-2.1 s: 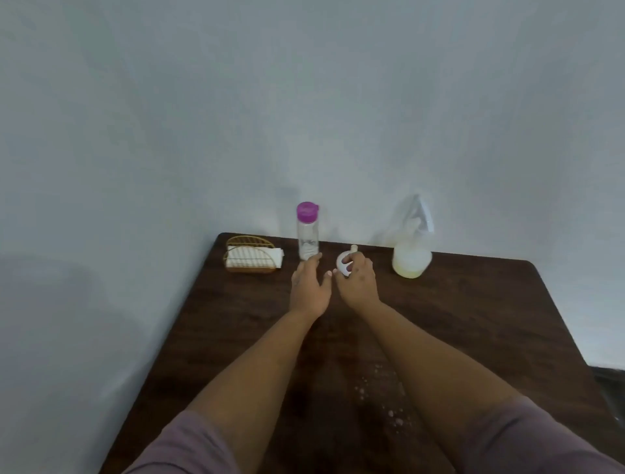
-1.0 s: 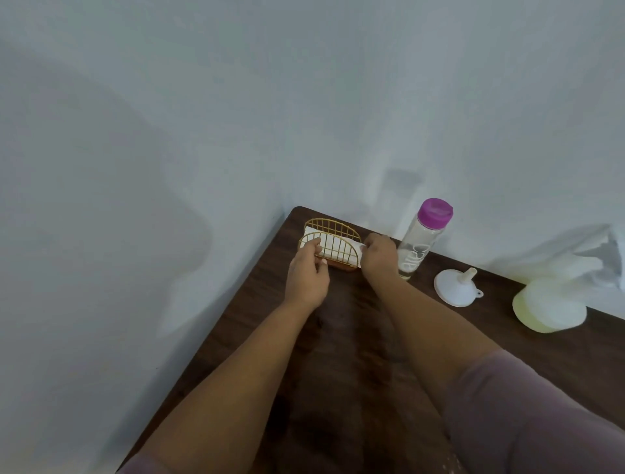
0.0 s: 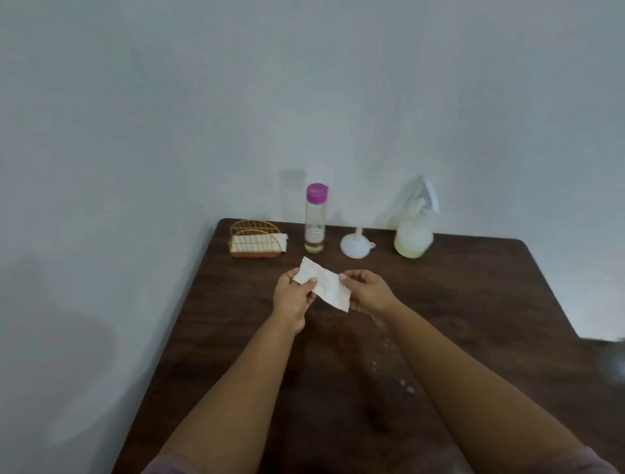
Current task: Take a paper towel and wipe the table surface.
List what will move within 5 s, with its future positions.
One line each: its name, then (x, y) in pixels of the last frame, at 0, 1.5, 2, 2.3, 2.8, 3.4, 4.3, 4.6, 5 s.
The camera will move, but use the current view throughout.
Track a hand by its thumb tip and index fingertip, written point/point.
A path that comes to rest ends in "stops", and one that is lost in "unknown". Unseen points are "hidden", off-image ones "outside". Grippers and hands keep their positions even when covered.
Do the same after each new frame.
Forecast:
white paper towel: (324, 284) (349, 382) (405, 390) (367, 362) (442, 434) (456, 427) (341, 438) (428, 412) outside
left hand: (316, 280)/(303, 269) (321, 349)/(311, 332) (331, 372)/(324, 352) (324, 371)/(316, 358) (351, 416)/(340, 400) (341, 451)/(328, 431) (304, 413)/(295, 398) (317, 413)/(310, 398) (331, 437)/(326, 421)
right hand: (338, 278)/(341, 277) (349, 429)/(352, 377) (373, 421)/(403, 391) (353, 404)/(367, 361) outside/(435, 448) (459, 440)/(459, 425) (345, 459)/(336, 443) (435, 418)/(434, 395) outside

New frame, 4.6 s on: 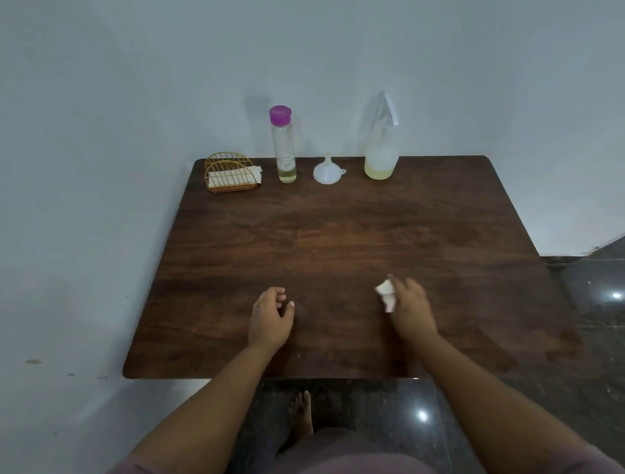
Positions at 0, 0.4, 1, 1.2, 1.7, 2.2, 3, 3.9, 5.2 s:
white paper towel: (386, 294) (311, 366) (324, 328) (281, 383) (282, 365) (320, 266) (341, 222) (343, 234) (407, 236)
left hand: (291, 302)/(285, 292) (302, 316)/(298, 306) (268, 335)/(263, 326) (256, 336)/(251, 328) (252, 322)/(249, 313) (264, 282)/(261, 275) (296, 241)/(299, 232) (280, 248)/(283, 238) (275, 262)/(274, 253)
right hand: (390, 296)/(391, 281) (326, 378)/(308, 356) (332, 331)/(325, 320) (284, 383)/(274, 371) (291, 362)/(280, 349) (320, 268)/(323, 264) (346, 225)/(343, 217) (349, 240)/(340, 228) (414, 241)/(411, 234)

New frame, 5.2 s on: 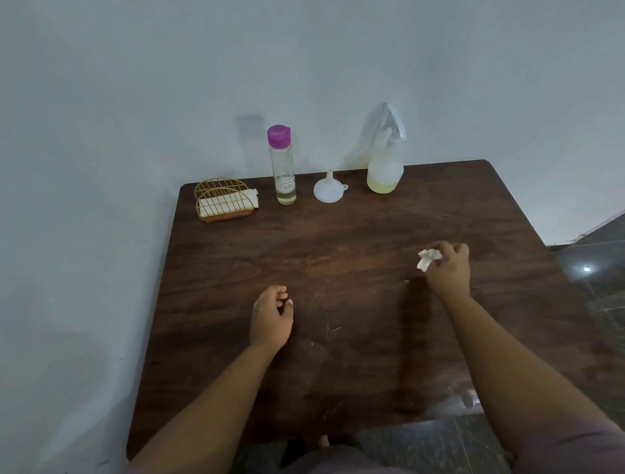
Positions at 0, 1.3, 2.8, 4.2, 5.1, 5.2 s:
white paper towel: (428, 258) (334, 304) (438, 275) (334, 269) (356, 322) (354, 334)
left hand: (288, 300)/(285, 288) (299, 295)/(296, 284) (306, 298)/(304, 286) (330, 362)/(276, 308) (389, 361)/(346, 309) (387, 361)/(337, 307)
right hand: (437, 263)/(432, 255) (345, 314)/(334, 303) (446, 275)/(448, 278) (340, 267)/(333, 259) (363, 321)/(354, 304) (360, 339)/(347, 325)

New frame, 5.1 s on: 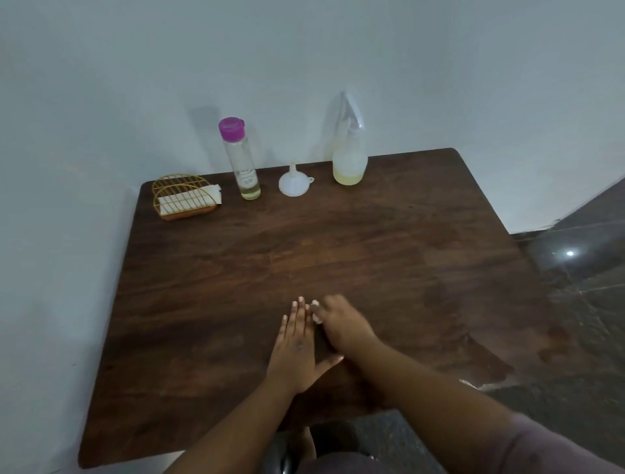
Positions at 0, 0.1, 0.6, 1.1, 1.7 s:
white paper towel: (316, 315) (314, 327) (380, 307) (446, 287) (555, 240)
left hand: (345, 353)/(306, 302) (342, 353)/(298, 301) (329, 357)/(295, 292) (401, 308)/(380, 263) (530, 224)/(518, 206)
right hand: (323, 314)/(315, 297) (319, 332)/(307, 318) (315, 325)/(310, 315) (455, 279)/(448, 277) (567, 241)/(556, 241)

